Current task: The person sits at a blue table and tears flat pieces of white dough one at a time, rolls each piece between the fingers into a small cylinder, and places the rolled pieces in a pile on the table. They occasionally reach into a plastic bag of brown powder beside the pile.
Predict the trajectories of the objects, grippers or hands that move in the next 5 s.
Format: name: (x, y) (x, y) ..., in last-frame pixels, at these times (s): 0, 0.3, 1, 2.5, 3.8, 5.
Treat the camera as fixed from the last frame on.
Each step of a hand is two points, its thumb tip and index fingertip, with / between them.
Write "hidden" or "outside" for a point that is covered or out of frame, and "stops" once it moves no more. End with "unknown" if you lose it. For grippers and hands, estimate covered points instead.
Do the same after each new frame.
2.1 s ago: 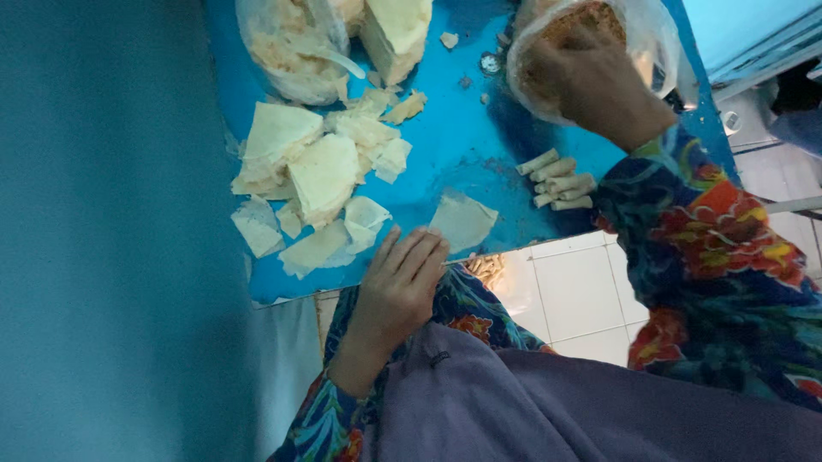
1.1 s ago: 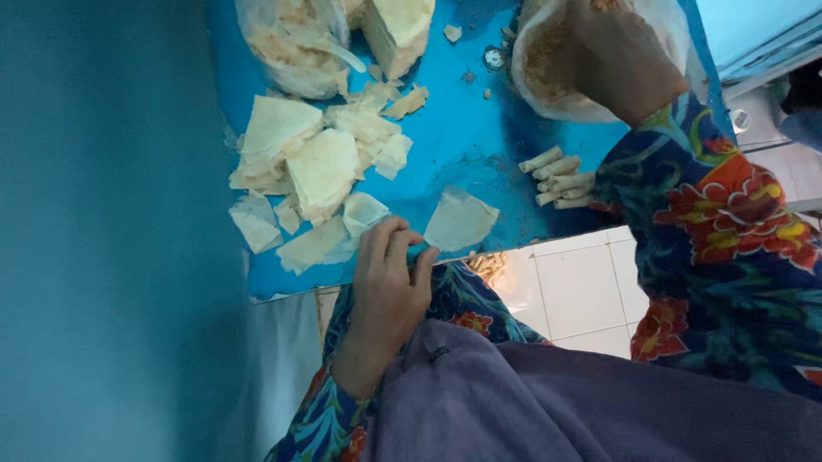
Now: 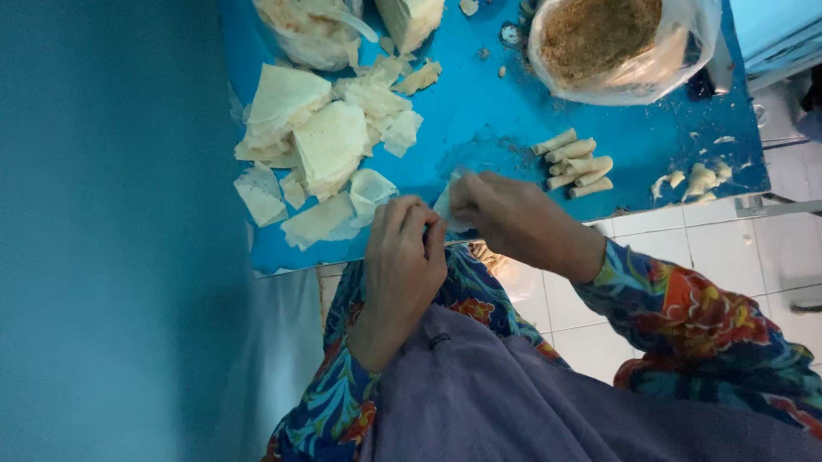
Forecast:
thin white dough wrapper: (450, 205) (465, 204) (472, 201) (467, 191) (468, 191) (596, 160)
thin white dough wrapper: (371, 191) (371, 191) (371, 191) (371, 191) (371, 191) (372, 174)
left hand: (442, 222)/(431, 222) (446, 223)/(436, 223) (453, 220)/(445, 218) (457, 210)/(462, 197) (454, 204)/(453, 190) (350, 184)/(345, 185)
right hand: (462, 216)/(463, 202) (496, 212)/(482, 190) (500, 201)/(470, 169) (469, 198)/(446, 141) (475, 206)/(466, 148) (576, 168)/(612, 99)

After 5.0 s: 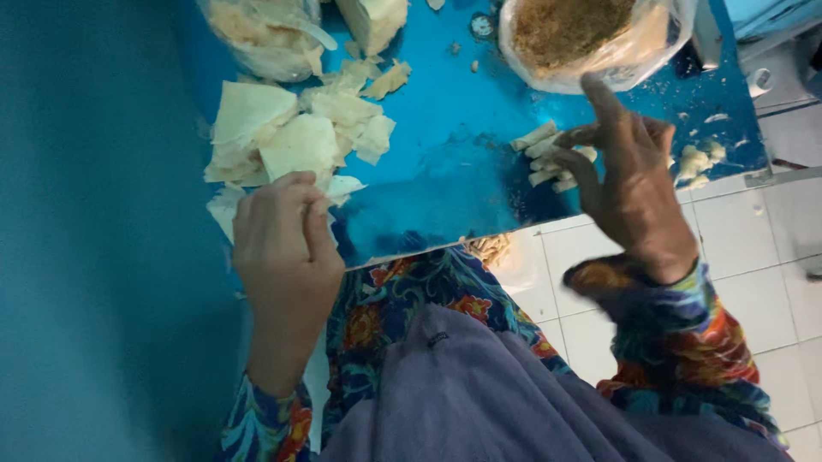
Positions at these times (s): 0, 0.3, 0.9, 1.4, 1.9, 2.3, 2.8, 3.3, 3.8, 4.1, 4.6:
thin white dough wrapper: (342, 189) (370, 187) (401, 186) (461, 221) (471, 215) (454, 223) (469, 225) (445, 204) stops
left hand: (319, 201)/(315, 201) (343, 188)/(352, 169) (393, 190)/(393, 176) (425, 199)/(455, 198) (458, 220)/(456, 192) (445, 222)/(439, 188) (439, 225)/(435, 182) (417, 214)/(400, 179) (436, 253)/(435, 216) (436, 254)/(440, 216) (439, 256)/(448, 216)
right hand: (557, 162)/(586, 90) (596, 147)/(606, 82) (578, 152)/(592, 90) (471, 201)/(477, 125) (488, 187)/(488, 118) (500, 188)/(491, 122) (483, 216)/(479, 143) (503, 166)/(493, 123) (710, 223)/(666, 188) (684, 226)/(644, 191) (487, 202)/(441, 182)

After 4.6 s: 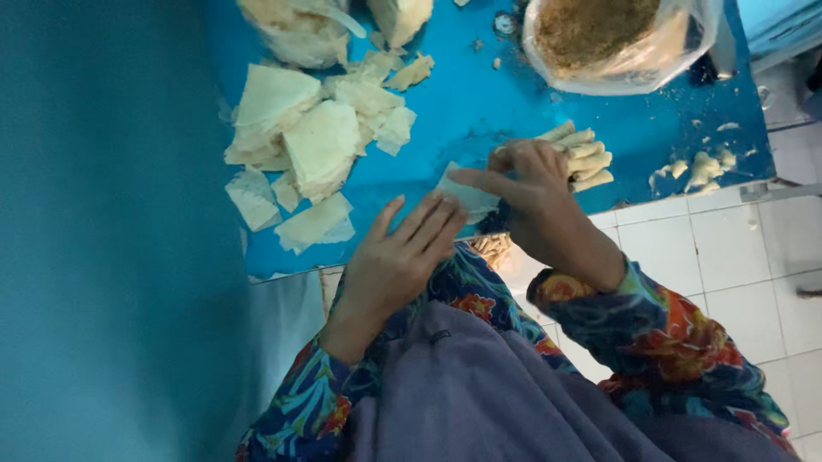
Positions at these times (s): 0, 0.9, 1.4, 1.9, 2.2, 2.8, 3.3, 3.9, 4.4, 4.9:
left hand: (451, 249)/(463, 209) (451, 246)/(462, 210) (441, 245)/(461, 214) (431, 250)/(461, 220) (420, 220)/(411, 197) (428, 220)/(414, 217) (429, 216)/(416, 217) (444, 214)/(438, 207) (451, 222)/(449, 200) (447, 222)/(455, 210)
right hand: (502, 197)/(458, 174) (496, 195)/(462, 165) (517, 214)/(471, 209) (592, 32)/(585, 19) (546, 20)/(553, 6) (507, 131)/(516, 117) (482, 213)/(457, 200) (510, 198)/(496, 168) (507, 204)/(482, 165) (487, 236)/(474, 182)

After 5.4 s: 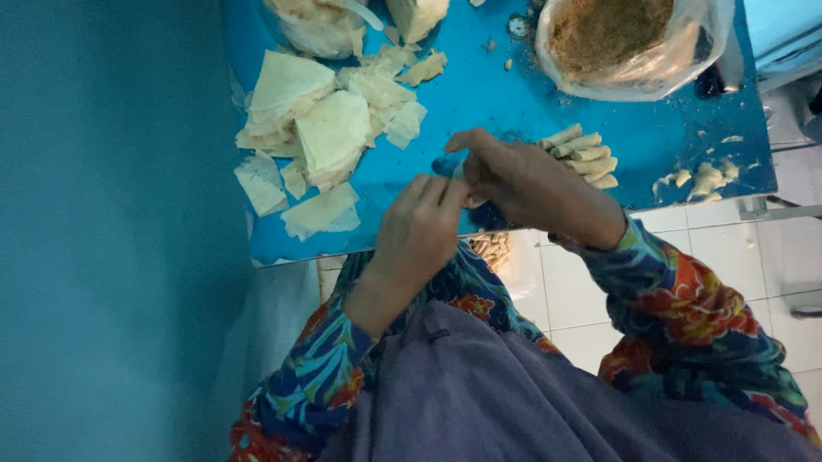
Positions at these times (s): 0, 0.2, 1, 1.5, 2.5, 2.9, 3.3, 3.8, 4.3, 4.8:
thin white dough wrapper: (465, 186) (464, 179) (464, 178) (457, 177) (465, 170) (464, 166) (465, 170) (467, 182) (464, 164) (602, 155)
left hand: (453, 204)/(460, 192) (466, 208)/(465, 199) (457, 212)/(459, 194) (453, 188)/(449, 188) (453, 179)/(453, 181) (459, 183)/(455, 182) (447, 199)/(453, 176) (453, 214)/(455, 183) (462, 195)/(427, 130) (320, 204)/(312, 200)
right hand: (469, 200)/(452, 154) (477, 188)/(470, 153) (477, 213)/(474, 168) (465, 191)/(467, 116) (476, 180)/(480, 114) (479, 186)/(475, 123) (478, 186)/(481, 125) (486, 202)/(490, 141) (539, 215)/(485, 130) (561, 155)/(593, 88)

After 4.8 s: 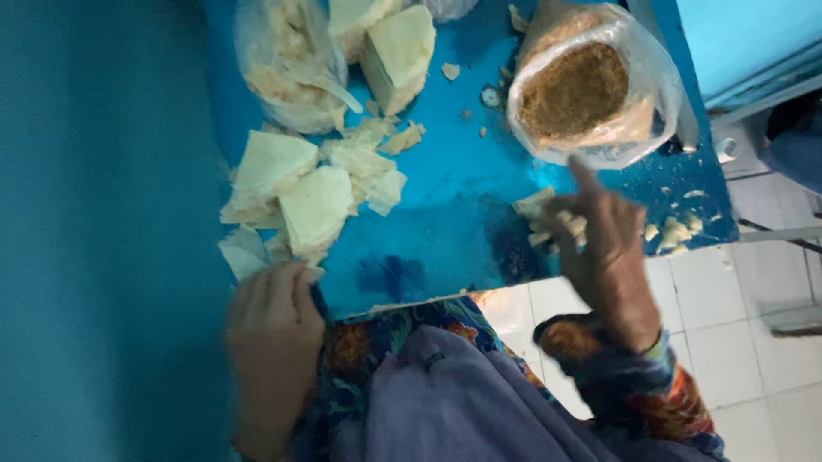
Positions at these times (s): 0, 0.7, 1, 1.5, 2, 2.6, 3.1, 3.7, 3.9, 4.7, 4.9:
thin white dough wrapper: (569, 225) (565, 189) (564, 175) stops
thin white dough wrapper: (310, 271) (439, 264) (465, 265) (459, 275) (454, 279) (451, 249) stops
left hand: (308, 274)/(300, 270) (427, 250)/(448, 245) (448, 262)/(451, 247) (452, 274)/(444, 272) (419, 261)/(416, 244) (423, 289)/(418, 263) (438, 310)/(434, 269) (435, 308)/(441, 269) stops
right hand: (534, 220)/(556, 165) (566, 219)/(560, 168) (493, 268)/(502, 204) (464, 291)/(470, 212) (472, 271)/(489, 192) (624, 250)/(605, 213) (685, 290)/(656, 261) (650, 272)/(610, 255) (501, 257)/(457, 234) (473, 251)/(451, 206) (486, 263)/(439, 236)

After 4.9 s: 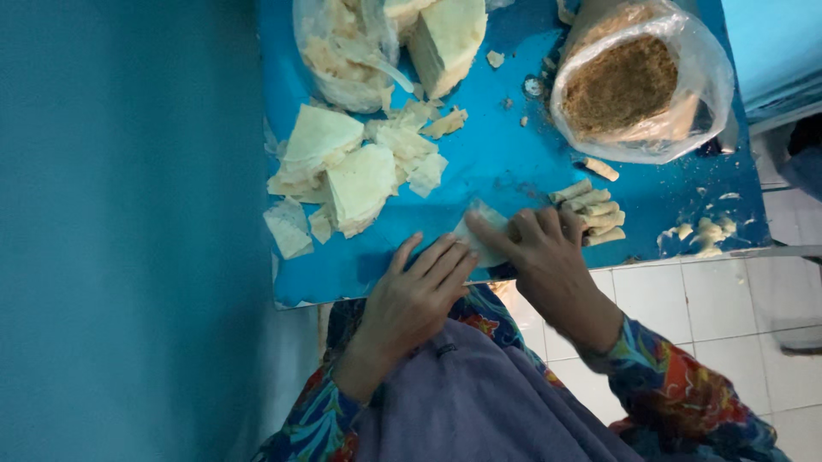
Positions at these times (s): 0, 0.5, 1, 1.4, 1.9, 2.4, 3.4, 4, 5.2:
left hand: (467, 290)/(473, 254) (466, 290)/(473, 256) (466, 293)/(472, 255) (464, 293)/(471, 255) (463, 292)/(471, 257) (466, 292)/(471, 257) (454, 256)/(442, 248) (455, 251)/(449, 250) (472, 263)/(475, 246)
right hand: (516, 252)/(473, 222) (532, 247)/(514, 225) (522, 228)/(487, 189) (543, 266)/(493, 256) (617, 113)/(595, 79) (598, 97)/(603, 65) (500, 230)/(509, 214) (519, 245)/(509, 229) (529, 245)/(515, 213)

